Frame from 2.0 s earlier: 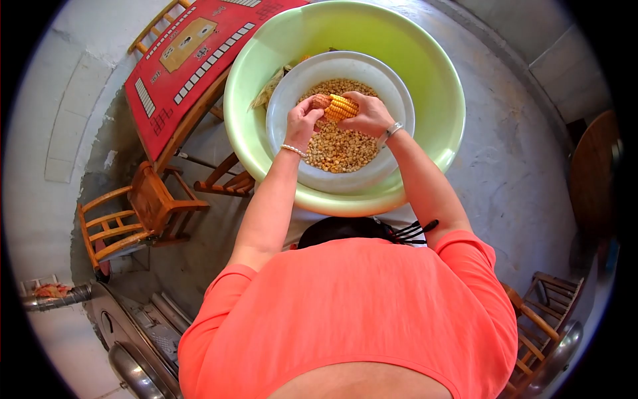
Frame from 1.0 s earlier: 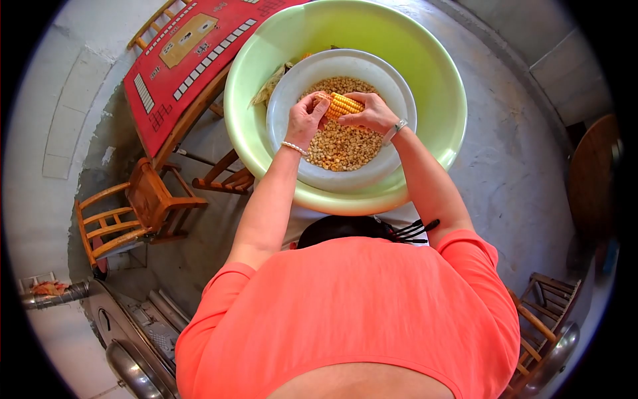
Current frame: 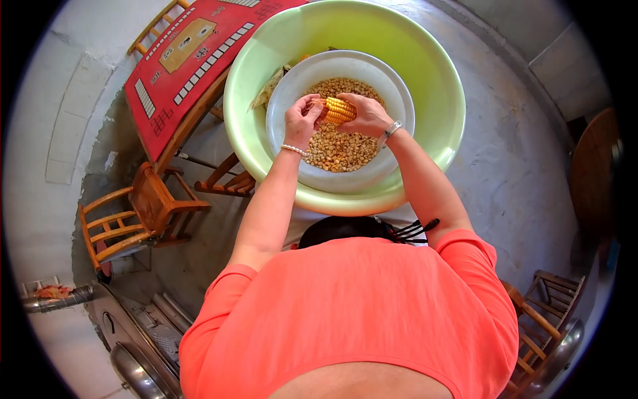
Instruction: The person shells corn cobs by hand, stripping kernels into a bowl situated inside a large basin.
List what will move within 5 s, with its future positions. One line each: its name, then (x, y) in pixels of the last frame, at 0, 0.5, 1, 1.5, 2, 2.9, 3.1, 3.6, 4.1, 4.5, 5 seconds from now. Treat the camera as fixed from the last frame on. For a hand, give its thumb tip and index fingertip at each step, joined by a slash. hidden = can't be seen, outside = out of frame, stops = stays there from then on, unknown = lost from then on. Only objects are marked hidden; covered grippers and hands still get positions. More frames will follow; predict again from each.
left hand: (320, 101)/(319, 96) (325, 103)/(324, 100) (328, 107)/(325, 98) (327, 110)/(326, 97) (331, 107)/(326, 98) (329, 107)/(326, 96) (327, 107)/(326, 96) (327, 114)/(326, 95) (326, 102)/(325, 111) (329, 104)/(324, 111) (325, 103)/(326, 103)

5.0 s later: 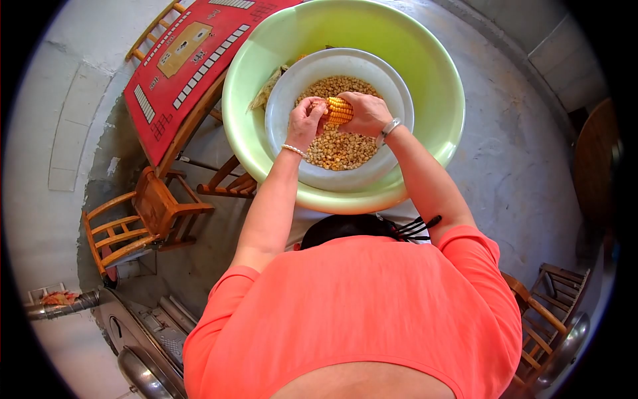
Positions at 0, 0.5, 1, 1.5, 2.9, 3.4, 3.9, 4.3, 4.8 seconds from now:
right hand: (341, 129)/(341, 99) (342, 127)/(341, 98) (344, 128)/(341, 99) (343, 127)/(341, 99) (346, 86)/(352, 103) stops

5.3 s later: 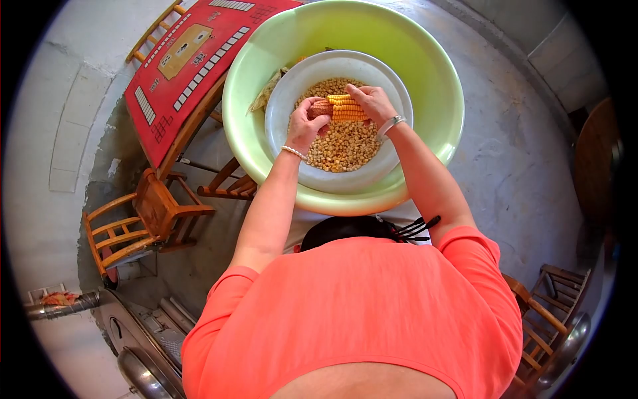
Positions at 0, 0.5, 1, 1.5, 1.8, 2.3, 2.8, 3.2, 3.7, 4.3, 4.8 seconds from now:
left hand: (327, 115)/(324, 101) (332, 109)/(325, 107) (329, 108)/(324, 107) (330, 109)/(325, 105) (328, 115)/(324, 102) (326, 105)/(320, 106) (325, 108)/(321, 102) (322, 103)/(320, 100) (325, 104)/(320, 102) stops

